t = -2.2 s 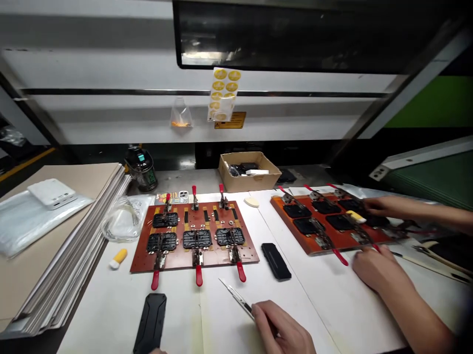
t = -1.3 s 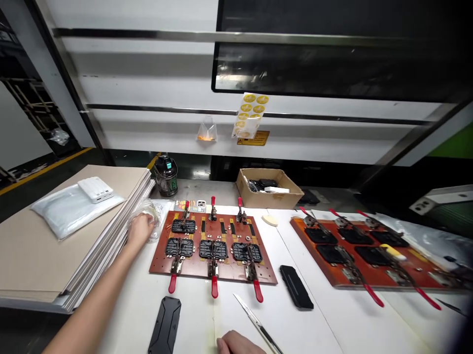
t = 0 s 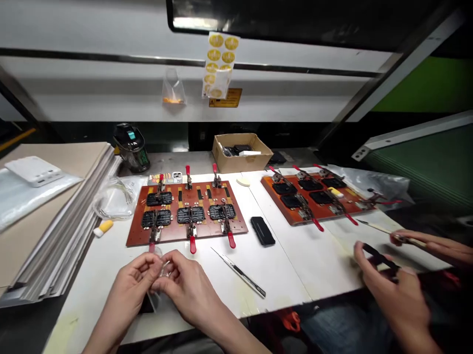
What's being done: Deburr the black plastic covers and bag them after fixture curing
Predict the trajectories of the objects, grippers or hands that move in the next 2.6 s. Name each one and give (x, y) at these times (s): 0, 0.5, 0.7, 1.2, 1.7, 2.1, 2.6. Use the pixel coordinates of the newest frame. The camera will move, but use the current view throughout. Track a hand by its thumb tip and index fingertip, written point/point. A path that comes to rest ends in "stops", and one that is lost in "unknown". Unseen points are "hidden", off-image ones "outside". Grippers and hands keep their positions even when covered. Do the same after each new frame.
small clear plastic bag: (157, 278) (175, 285) (158, 277) (133, 301) (102, 299) (107, 298) (107, 300)
right hand: (156, 287)/(159, 268) (168, 292)/(179, 287) (171, 302)/(170, 293) (142, 308)/(146, 293) (153, 304)/(157, 267) (151, 309)/(161, 269) (156, 292)/(160, 306)

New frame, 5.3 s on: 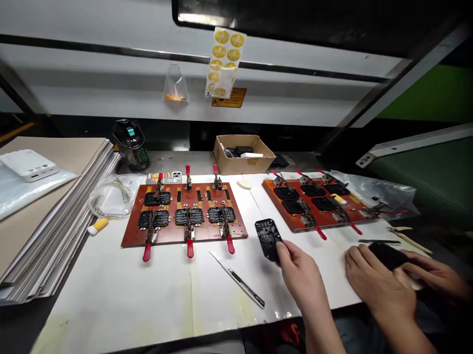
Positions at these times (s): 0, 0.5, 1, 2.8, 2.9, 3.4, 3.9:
black plastic cover: (269, 240) (180, 306) (146, 312) (151, 311) (143, 320) (132, 334) (172, 320)
right hand: (273, 244)/(267, 253) (191, 297)/(178, 314) (170, 289)/(156, 310) outside/(150, 324) outside/(141, 347) (154, 330)/(149, 330) (180, 305)/(178, 311)

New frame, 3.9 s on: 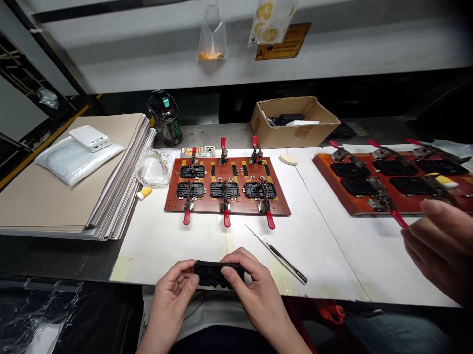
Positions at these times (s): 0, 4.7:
black plastic cover: (218, 274) (259, 167)
left hand: (196, 270)/(197, 261) (194, 173)/(192, 168)
right hand: (225, 264)/(222, 268) (191, 144)/(197, 142)

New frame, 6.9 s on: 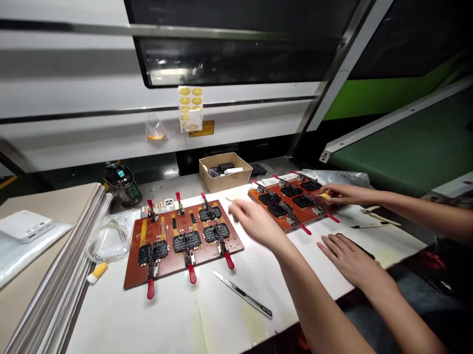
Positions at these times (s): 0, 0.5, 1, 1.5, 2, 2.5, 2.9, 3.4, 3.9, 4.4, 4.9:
black plastic cover: hidden hidden (185, 344) (183, 347) (183, 345) (183, 347) (188, 349) (183, 346) outside (188, 348) (187, 349)
silver utility knife: (244, 295) (235, 302) outside outside outside outside (202, 322) (217, 306) (206, 327) outside outside
right hand: (234, 206)/(234, 219) (234, 296)/(236, 303) outside outside outside (188, 347)/outside (193, 321)/(204, 339) (204, 306)/(203, 299) (190, 336)/(195, 334) (203, 347)/(205, 340) (284, 273)/(264, 285)

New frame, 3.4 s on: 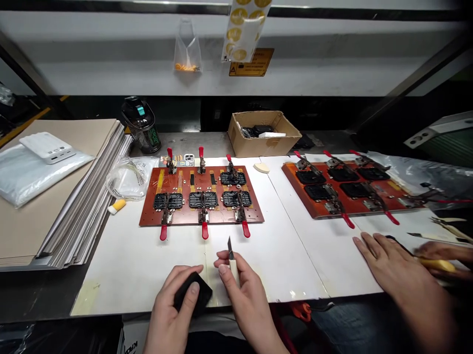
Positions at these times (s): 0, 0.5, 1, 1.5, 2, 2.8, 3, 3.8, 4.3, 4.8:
black plastic cover: (194, 293) (198, 304) (196, 292) (195, 292) (196, 297) (196, 295) (194, 296) (193, 277) (186, 269) (186, 269)
silver utility knife: (234, 271) (221, 287) (200, 316) (201, 320) (224, 295) (226, 300) (228, 303) (237, 284) (257, 268) (255, 266)
small yellow and white stamp tool: (117, 206) (117, 206) (117, 206) (117, 206) (117, 206) (117, 206) (117, 206) (117, 206) (117, 206) (159, 262)
left hand: (199, 280)/(202, 267) (205, 305)/(207, 277) (198, 299)/(210, 276) (201, 292)/(209, 274) (190, 297)/(208, 273) (185, 292)/(208, 273) (182, 294)/(205, 272) (191, 275)/(183, 253) (130, 222)/(130, 214) (161, 267)/(155, 251)
right hand: (219, 266)/(217, 257) (201, 287)/(205, 285) (216, 304)/(216, 295) (327, 264)/(289, 265) (217, 275)/(214, 302) (210, 280)/(208, 305) (213, 276)/(212, 293) (220, 274)/(220, 277) (239, 262)/(239, 245) (211, 294)/(205, 284)

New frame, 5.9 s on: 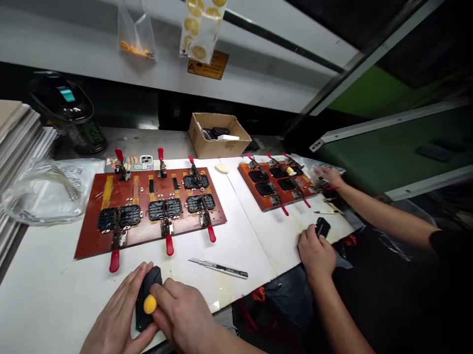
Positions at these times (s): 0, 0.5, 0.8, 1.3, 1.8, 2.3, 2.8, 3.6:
black plastic cover: (148, 297) (149, 298) (150, 298) (151, 299) (152, 299) (149, 308) (151, 307) (151, 311)
small yellow and white stamp tool: (150, 304) (157, 313) (202, 310) (163, 315) (178, 318) (152, 287) (171, 291) (163, 340)
right hand: (154, 314)/(154, 299) (210, 268)/(206, 269) (219, 279)/(220, 269) (170, 312)/(163, 301) (181, 320)/(175, 315) (160, 290)/(155, 281) (167, 288)/(165, 277) (165, 326)/(160, 320)

